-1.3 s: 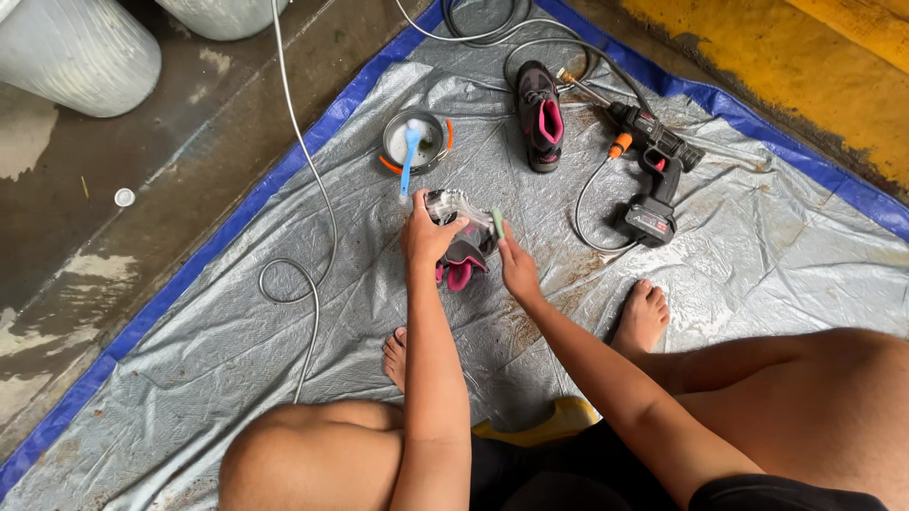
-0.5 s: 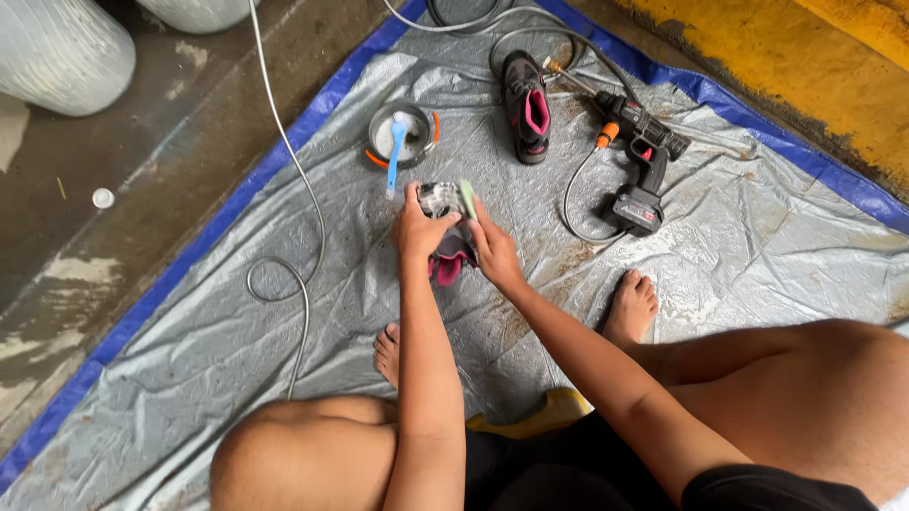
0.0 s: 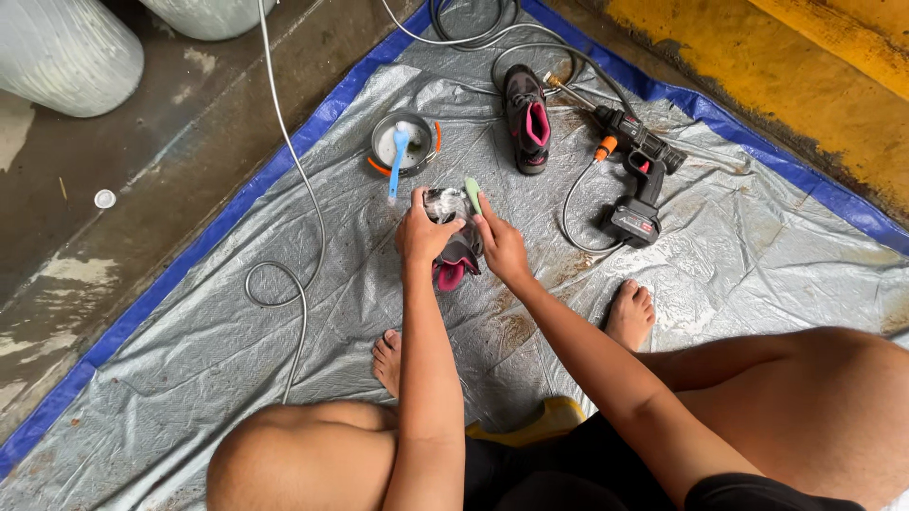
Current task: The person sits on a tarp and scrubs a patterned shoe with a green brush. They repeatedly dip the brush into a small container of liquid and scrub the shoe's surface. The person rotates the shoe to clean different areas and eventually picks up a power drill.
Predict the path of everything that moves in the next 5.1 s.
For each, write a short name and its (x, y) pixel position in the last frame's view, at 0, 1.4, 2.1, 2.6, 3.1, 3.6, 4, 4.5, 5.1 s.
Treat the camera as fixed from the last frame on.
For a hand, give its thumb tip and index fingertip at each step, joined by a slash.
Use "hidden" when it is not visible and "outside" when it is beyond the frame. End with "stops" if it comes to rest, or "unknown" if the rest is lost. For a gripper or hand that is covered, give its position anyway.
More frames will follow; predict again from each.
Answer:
black and pink shoe: (453, 238) (461, 245) (473, 243) (477, 226) (461, 227) (461, 224) (457, 224) stops
green scrub brush: (474, 199) (455, 210) (482, 201) (509, 180) (493, 217) (487, 221) (474, 219) (476, 235) (499, 260)
left hand: (461, 221)/(427, 191) (472, 228)/(449, 215) (502, 224)/(462, 200) (481, 223)/(480, 189) (476, 233)/(460, 195) (471, 228)/(458, 189) (462, 224)/(446, 188) (456, 213)/(437, 186) (457, 212)/(439, 186)
right hand: (478, 220)/(478, 193) (468, 225)/(454, 210) (499, 221)/(484, 199) (521, 193)/(517, 183) (503, 222)/(498, 215) (492, 237)/(491, 222) (475, 236)/(479, 218) (475, 251)/(482, 230) (494, 271)/(503, 258)

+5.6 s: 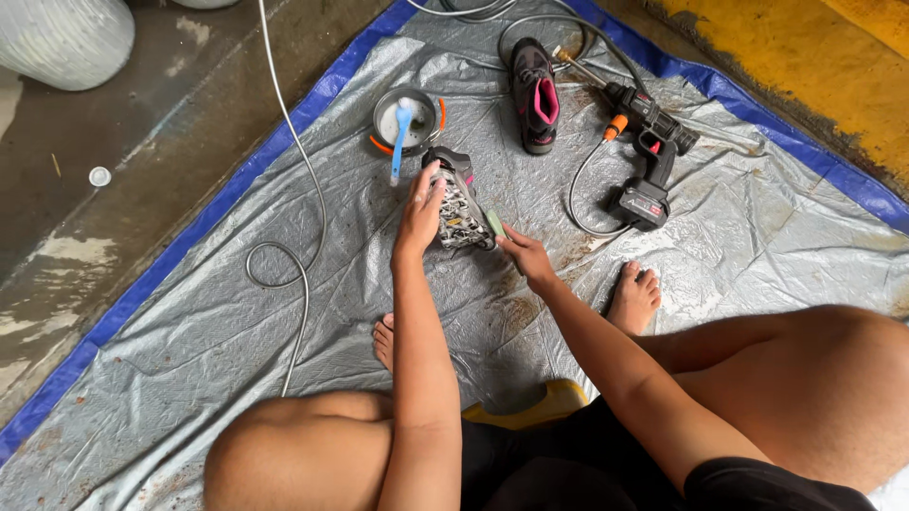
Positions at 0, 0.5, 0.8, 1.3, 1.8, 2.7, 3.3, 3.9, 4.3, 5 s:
green scrub brush: (496, 226) (485, 179) (469, 196) (466, 211) (462, 212) (459, 219) (483, 204) (513, 187) (489, 200) (503, 192)
left hand: (442, 180)/(439, 162) (438, 180)/(437, 155) (439, 184)/(441, 158) (454, 183)/(453, 162) (456, 186)/(448, 169) (462, 189)/(455, 170) (463, 188)/(455, 171) stops
right hand: (491, 236)/(500, 224) (484, 195)/(491, 170) (477, 196)/(475, 184) (473, 210)/(486, 197) (464, 208)/(478, 197) (465, 217)/(475, 206) (485, 204)/(505, 190) (517, 192)/(531, 188) (487, 205)/(510, 197) (505, 196)/(521, 183)

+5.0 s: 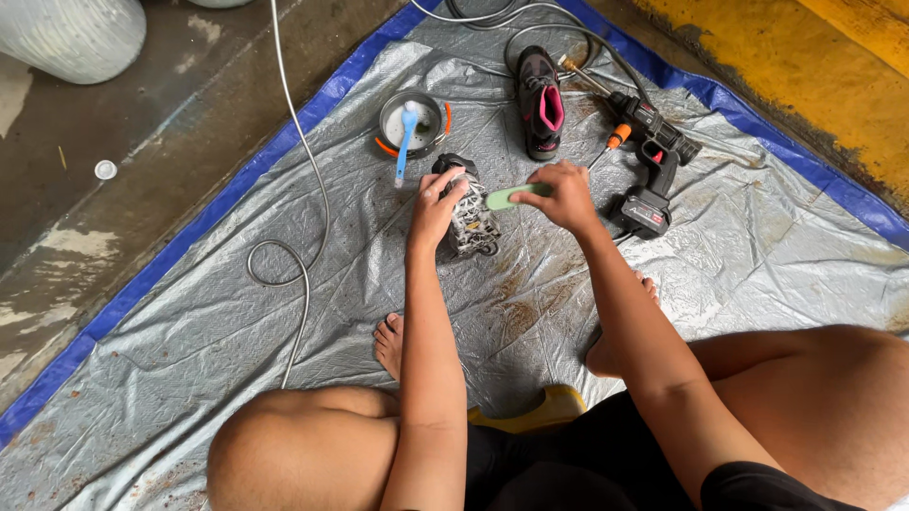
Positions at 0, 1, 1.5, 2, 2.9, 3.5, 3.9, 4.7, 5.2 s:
green scrub brush: (510, 196) (490, 210) (504, 204) (475, 228) (468, 244) (525, 202) (497, 212) (503, 201) (501, 204)
left hand: (467, 185)/(464, 167) (481, 187)/(472, 169) (479, 183)/(475, 167) (474, 183)/(469, 166) (482, 185)/(477, 166) (470, 179)/(468, 161) (487, 189)/(474, 163) (477, 187)/(464, 162) (472, 186)/(459, 163)
right hand: (511, 199)/(528, 187) (490, 211)/(509, 196) (505, 206)/(526, 190) (475, 227)/(495, 214) (467, 234)/(481, 220) (530, 207)/(552, 196) (501, 213)/(524, 201) (504, 199)/(527, 188) (502, 202)/(530, 190)

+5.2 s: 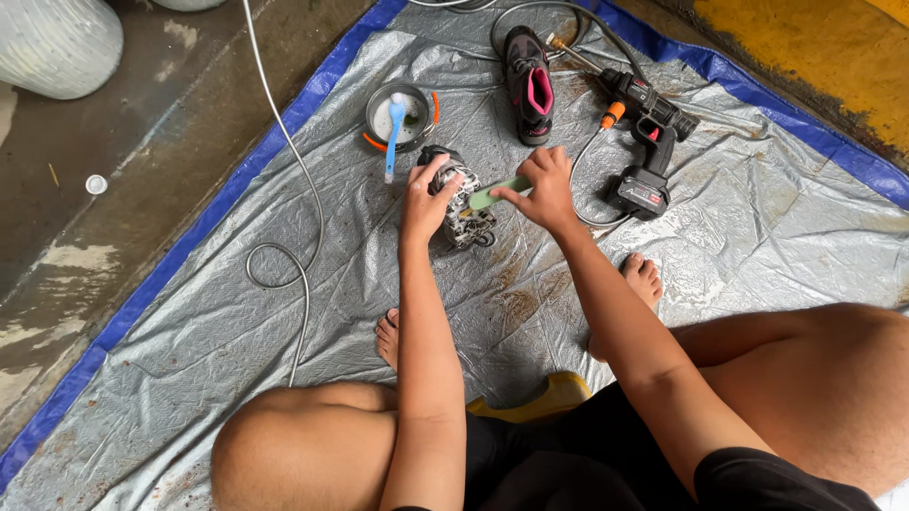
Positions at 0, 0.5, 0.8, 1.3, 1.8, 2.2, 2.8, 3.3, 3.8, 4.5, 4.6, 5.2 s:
black and pink shoe: (460, 200) (461, 198) (465, 199) (464, 198) (447, 208) (453, 213) (454, 214) (456, 219) (457, 223) stops
green scrub brush: (493, 194) (488, 200) (483, 235) (485, 225) (470, 206) (478, 198) (479, 206) (474, 194) (474, 207) (475, 206) (471, 197) (468, 213)
left hand: (461, 178)/(448, 156) (464, 177)/(451, 154) (468, 178)/(455, 155) (467, 177)/(454, 154) (435, 182)/(413, 170) (466, 230)/(434, 183) (469, 224)/(443, 188) (473, 221)/(442, 185) (462, 224)/(452, 195) (459, 220)/(448, 193) (465, 222)/(456, 194) (455, 231)/(443, 204)
right hand: (493, 193)/(521, 178) (488, 199)/(515, 183) (481, 236)/(502, 218) (486, 226)/(510, 213) (474, 222)/(471, 201) (476, 211)/(478, 198) (483, 217)/(485, 208) (477, 203)/(477, 197) (479, 216)/(477, 215) (478, 217)/(475, 212) (471, 213)/(471, 203) (473, 225)/(472, 220)

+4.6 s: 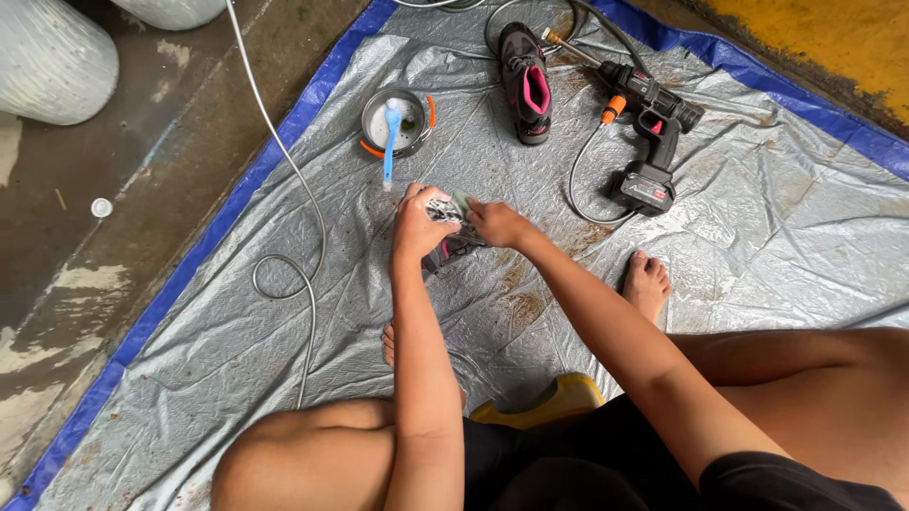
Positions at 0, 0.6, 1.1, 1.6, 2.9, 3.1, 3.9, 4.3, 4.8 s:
green scrub brush: (463, 202) (460, 219) (474, 203) (467, 218) (466, 204) (472, 219) (475, 211) stops
left hand: (458, 228)/(447, 200) (448, 236)/(435, 210) (465, 240)/(450, 218) stops
right hand: (463, 218)/(463, 208) (465, 231)/(465, 224) (475, 220)/(478, 204) (472, 236)/(473, 223) (473, 218)/(471, 203) (477, 238)/(475, 224) (481, 221)/(479, 212) (480, 226)/(479, 214) (482, 235)/(482, 218)

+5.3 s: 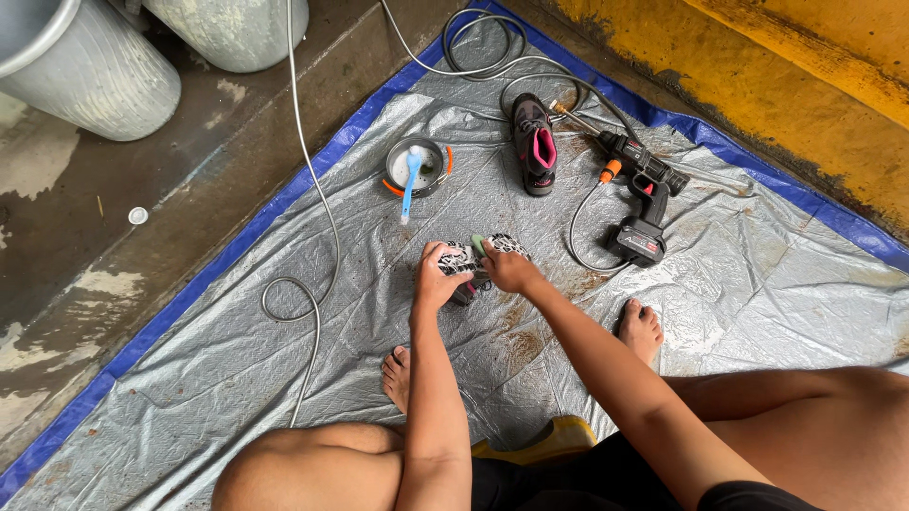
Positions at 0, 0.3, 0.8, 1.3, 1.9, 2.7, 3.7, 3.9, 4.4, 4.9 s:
black and pink shoe: (473, 261) (473, 263) (473, 262) (475, 260) (473, 263) (471, 269) (473, 268) (471, 276) stops
green scrub brush: (479, 244) (481, 257) (480, 260) (482, 255) (474, 243) (490, 240) (493, 257) (504, 246) (505, 240) (490, 247)
left hand: (472, 278)/(459, 255) (470, 279)/(457, 256) (470, 278)/(456, 255) (472, 277)/(458, 255) (468, 277)/(454, 255) (468, 286)/(459, 259) (470, 283)/(443, 246) (467, 267)/(434, 245) (456, 263)/(423, 254) (453, 260)/(419, 256)
right hand: (480, 266)/(482, 249) (485, 278)/(484, 263) (485, 273)/(484, 257) (485, 267)/(484, 255) (477, 262)/(477, 246) (494, 258)/(492, 244) (503, 278)/(498, 262) (509, 263)/(509, 247) (503, 263)/(506, 246) (493, 270)/(489, 254)

